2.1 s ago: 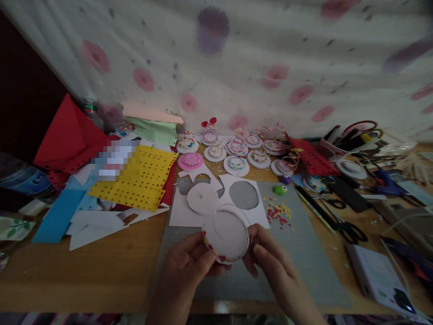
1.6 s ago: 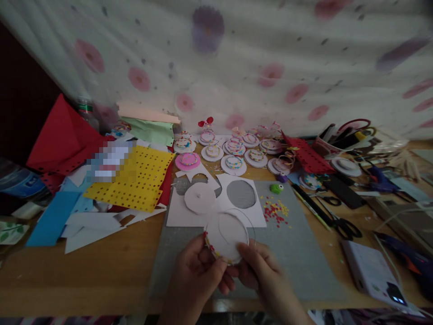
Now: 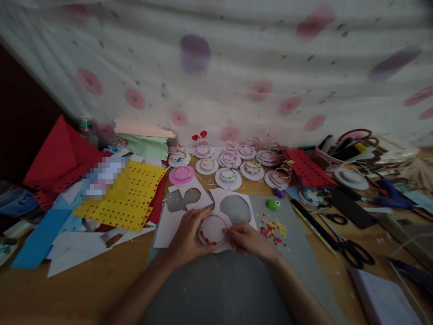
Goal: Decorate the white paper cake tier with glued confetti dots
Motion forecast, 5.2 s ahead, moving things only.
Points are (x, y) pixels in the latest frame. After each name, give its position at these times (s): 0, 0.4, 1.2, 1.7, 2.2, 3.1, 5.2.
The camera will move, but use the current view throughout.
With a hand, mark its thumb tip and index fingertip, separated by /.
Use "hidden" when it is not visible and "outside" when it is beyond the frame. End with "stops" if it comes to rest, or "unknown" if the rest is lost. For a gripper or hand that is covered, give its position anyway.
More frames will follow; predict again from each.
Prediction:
left hand: (215, 247)/(212, 212) (215, 243)/(215, 208) (210, 243)/(215, 209) (220, 242)/(213, 210) (219, 242)/(212, 212) (213, 232)/(216, 231) unknown
right hand: (222, 228)/(234, 248) (234, 220)/(227, 219) (233, 221)/(225, 219) (235, 218)/(227, 217) (231, 223)/(228, 227) (231, 218)/(228, 223) (234, 218)/(232, 222)

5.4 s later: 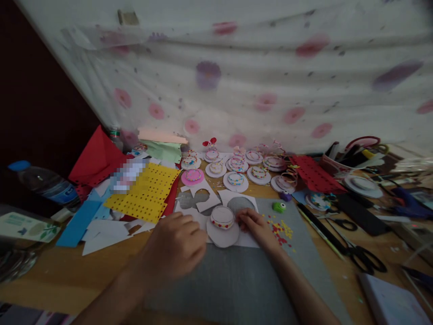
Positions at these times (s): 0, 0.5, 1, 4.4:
yellow hole-punched sheet: (145, 191) (146, 188) (146, 185) (101, 163)
blue hot glue gun: (421, 279) (421, 279) (421, 279) (405, 295)
left hand: (204, 236)/(197, 252) (163, 210)/(164, 197) (143, 204)/(154, 190) (225, 247)/(226, 208)
right hand: (239, 215)/(239, 219) (239, 215)/(237, 218) (238, 214)/(237, 218) (352, 287)/(343, 282)

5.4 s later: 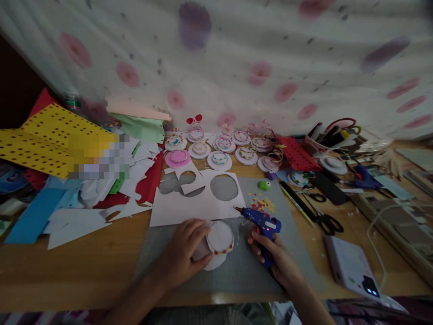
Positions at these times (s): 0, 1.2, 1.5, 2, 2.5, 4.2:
white paper cake tier with confetti dots: (221, 237) (209, 237) stops
yellow hole-punched sheet: (54, 140) (54, 140) (54, 140) (17, 118) (23, 71) (52, 111)
left hand: (209, 252)/(213, 232) (200, 257)/(208, 250) (137, 207)/(138, 201) (37, 126)/(32, 123) (12, 98)/(15, 87) (84, 143)/(92, 138)

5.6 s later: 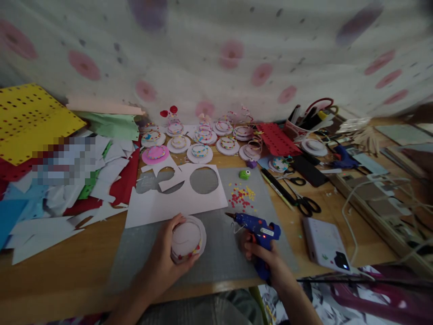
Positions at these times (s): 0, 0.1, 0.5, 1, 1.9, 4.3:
white paper cake tier with confetti dots: (186, 241) (187, 242) (190, 244) (159, 198) (192, 232) (188, 234)
white paper disc: (192, 235) (193, 236) (192, 234) (164, 193) (154, 187) (154, 187)
blue hot glue gun: (259, 229) (260, 229) (258, 229) (257, 228) (254, 230) (244, 230)
left hand: (192, 250)/(183, 217) (193, 252)/(184, 220) (196, 255)/(184, 219) (169, 208)/(160, 182) (197, 257)/(196, 211) (164, 224)/(173, 217)
right hand: (245, 242)/(247, 240) (246, 242)/(249, 242) (243, 242)/(248, 242) (245, 240)/(247, 240) (238, 241)/(245, 246) (289, 211)/(285, 211)

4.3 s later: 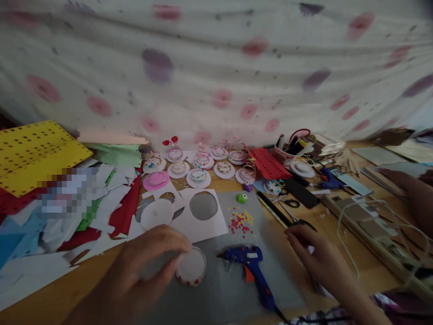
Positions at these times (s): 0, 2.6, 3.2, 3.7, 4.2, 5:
red hole-punched sheet: (269, 164) hidden hidden (271, 174) stops

